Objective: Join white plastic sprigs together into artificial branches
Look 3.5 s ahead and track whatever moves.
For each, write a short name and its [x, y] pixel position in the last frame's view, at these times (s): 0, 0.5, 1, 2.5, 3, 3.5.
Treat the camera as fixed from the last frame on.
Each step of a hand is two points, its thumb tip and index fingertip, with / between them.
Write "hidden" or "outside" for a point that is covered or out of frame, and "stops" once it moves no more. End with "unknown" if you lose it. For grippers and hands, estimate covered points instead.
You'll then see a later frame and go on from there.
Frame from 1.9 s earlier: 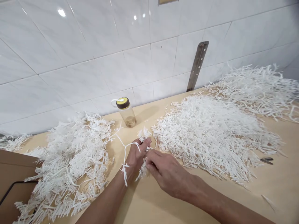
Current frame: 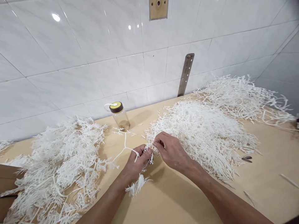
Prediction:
left hand: [154, 149]/[150, 158] [153, 147]/[152, 151] [154, 148]/[152, 155] [158, 152]/[154, 160] [156, 151]/[157, 152] [154, 148]/[153, 149]
right hand: [158, 140]/[157, 145] [158, 142]/[156, 141] [156, 147]/[154, 150] [168, 131]/[166, 130] [156, 142]/[156, 145] [157, 146]/[158, 151]

